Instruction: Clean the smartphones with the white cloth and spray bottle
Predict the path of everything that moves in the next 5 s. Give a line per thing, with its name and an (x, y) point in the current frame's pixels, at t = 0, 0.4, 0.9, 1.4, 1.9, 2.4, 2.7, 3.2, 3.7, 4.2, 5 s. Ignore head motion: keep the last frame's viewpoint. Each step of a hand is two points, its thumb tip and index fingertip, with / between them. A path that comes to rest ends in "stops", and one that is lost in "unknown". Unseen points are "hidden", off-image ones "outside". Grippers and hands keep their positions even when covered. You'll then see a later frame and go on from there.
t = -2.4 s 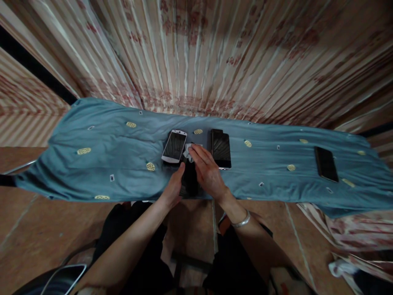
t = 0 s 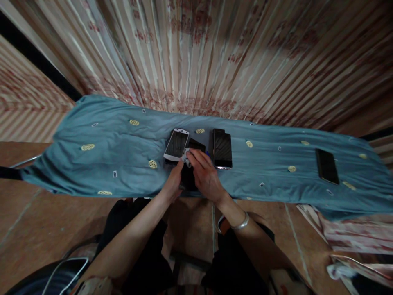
dark blue smartphone: (192, 166) (190, 165) (184, 159) (188, 158) (186, 155) (183, 153) (187, 156) (190, 160) (199, 168) (202, 170) (197, 163)
small white cloth: (187, 157) (196, 150) (188, 161) (187, 168) (179, 175) (185, 172) (192, 164) (197, 158) (209, 151) (208, 150) (191, 160)
left hand: (183, 158)/(192, 156) (182, 157)/(192, 153) (173, 153)/(186, 148) (178, 150)/(189, 154) (175, 152)/(193, 153) (172, 149)/(189, 149) (178, 149)/(191, 149) (181, 153)/(193, 149) (195, 159)/(205, 155) (196, 161)/(206, 159) (187, 158)/(195, 157)
right hand: (196, 167)/(183, 153) (204, 161)/(194, 146) (196, 169)/(185, 158) (194, 176)/(182, 165) (186, 184)/(175, 175) (193, 178)/(181, 169) (200, 171)/(187, 161) (205, 166)/(194, 155) (215, 160)/(207, 146) (215, 158)/(205, 145) (198, 171)/(186, 160)

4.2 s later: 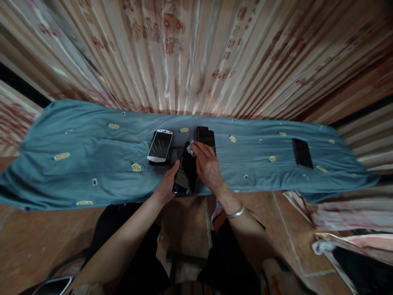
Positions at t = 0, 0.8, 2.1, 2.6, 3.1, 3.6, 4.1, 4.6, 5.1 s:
dark blue smartphone: (187, 169) (182, 163) (175, 161) (169, 155) (177, 155) (167, 152) (166, 152) (167, 153) (169, 155)
small white cloth: (192, 148) (175, 160) (180, 159) (169, 172) (170, 166) (165, 174) (183, 161) stops
left hand: (181, 161)/(190, 157) (172, 159)/(179, 157) (167, 154)/(179, 150) (159, 151)/(174, 149) (170, 151)/(176, 159) (156, 149)/(172, 147) (154, 148)/(170, 143) (155, 147)/(167, 145) unknown
right hand: (198, 156)/(187, 145) (183, 170)/(170, 161) (189, 166)/(176, 156) (178, 179)/(165, 171) (180, 175)/(166, 163) (175, 181)/(160, 173) (185, 167)/(178, 160) (181, 166)/(179, 161) (180, 165)/(177, 162)

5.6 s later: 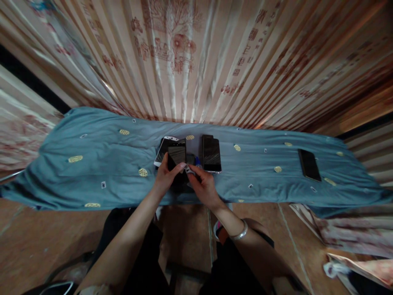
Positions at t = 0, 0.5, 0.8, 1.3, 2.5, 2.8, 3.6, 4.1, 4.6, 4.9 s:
dark blue smartphone: (177, 164) (180, 165) (182, 169) (186, 173) (186, 173) (187, 176) (185, 172) (184, 172) (191, 174) (188, 171)
small white cloth: (188, 170) (182, 169) (182, 168) (188, 163) (195, 159) (193, 158) (196, 159) (191, 161) (193, 163) (191, 165)
left hand: (184, 162)/(178, 152) (180, 160)/(185, 164) (180, 161)/(185, 163) (186, 165)/(189, 165) (186, 166)/(192, 176) (190, 167)/(192, 178) (184, 163)/(192, 173) (181, 161)/(188, 165) (192, 173)/(196, 166) (189, 169)/(193, 162)
right hand: (188, 174)/(183, 166) (189, 180)/(179, 164) (190, 180)/(180, 161) (195, 175)/(187, 156) (199, 168)/(193, 151) (199, 168)/(191, 151) (200, 168)/(193, 152) (197, 170)/(188, 155) (197, 170)/(190, 155) (196, 171)/(186, 157)

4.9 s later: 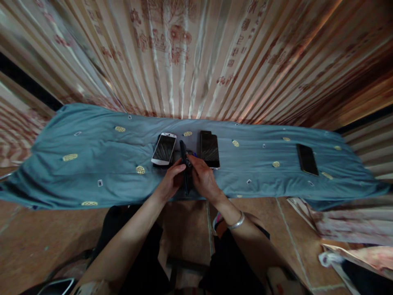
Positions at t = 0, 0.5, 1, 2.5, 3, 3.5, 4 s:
dark blue smartphone: (186, 168) (180, 166) (179, 164) (177, 165) (175, 161) (172, 158) (178, 164)
small white cloth: (189, 161) (183, 165) (185, 169) (181, 170) (179, 172) (184, 173) (184, 165)
left hand: (186, 165)/(191, 159) (177, 158)/(182, 159) (177, 156)/(184, 158) (176, 153)/(185, 159) (171, 152)/(181, 155) (164, 149)/(178, 151) (174, 152)/(182, 157)
right hand: (194, 167)/(184, 153) (190, 172)/(177, 159) (192, 176)/(179, 164) (191, 179)/(175, 176) (191, 179)/(178, 182) (192, 178)/(182, 182) (194, 175)/(179, 168)

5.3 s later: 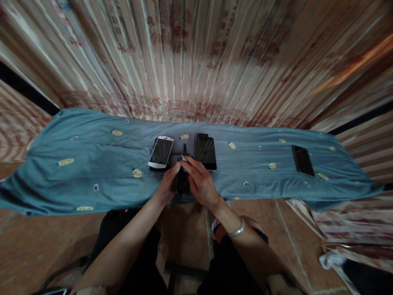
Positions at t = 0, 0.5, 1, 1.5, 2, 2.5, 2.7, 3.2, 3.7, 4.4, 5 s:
small white cloth: (184, 160) (189, 158) (190, 157) (190, 158) (189, 159) (192, 157) (193, 157) (191, 159) (185, 160) stops
left hand: (182, 162)/(187, 165) (190, 168)/(190, 172) (180, 166)/(187, 168) (178, 166)/(188, 166) (182, 168)/(190, 170) (185, 168)/(192, 171) (183, 168)/(193, 169) (179, 166)/(189, 166) (180, 163)/(186, 164) (176, 163)/(183, 163) (173, 161)/(181, 161)
right hand: (191, 174)/(178, 160) (196, 168)/(186, 151) (195, 169)/(187, 150) (194, 168)/(187, 150) (194, 168)/(187, 150) (195, 166)/(189, 149) (196, 166)/(189, 150) (194, 167)/(188, 152) (190, 172)/(180, 157) (191, 168)/(183, 156) (188, 169)/(184, 153)

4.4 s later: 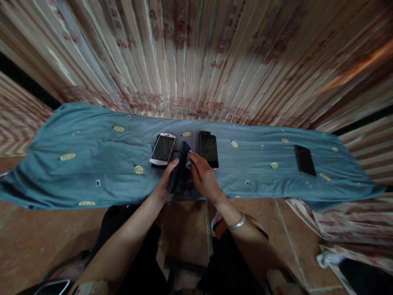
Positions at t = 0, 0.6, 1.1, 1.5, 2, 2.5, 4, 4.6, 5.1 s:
small white cloth: (189, 159) (186, 159) (188, 158) (185, 159) (182, 162) (179, 164) (179, 167) (174, 170) (181, 162)
left hand: (178, 160)/(185, 160) (175, 158)/(183, 159) (175, 159)/(183, 159) (176, 157)/(184, 159) (178, 158)/(185, 159) (175, 158)/(183, 158) (176, 156)/(181, 157) (172, 152)/(182, 156) (177, 156)/(183, 159)
right hand: (193, 166)/(186, 153) (190, 167)/(186, 151) (191, 164)/(184, 157) (190, 164)/(182, 159) (187, 167)/(178, 160) (185, 169)/(174, 163) (185, 172)/(175, 168) (180, 176)/(169, 171) (189, 168)/(177, 161)

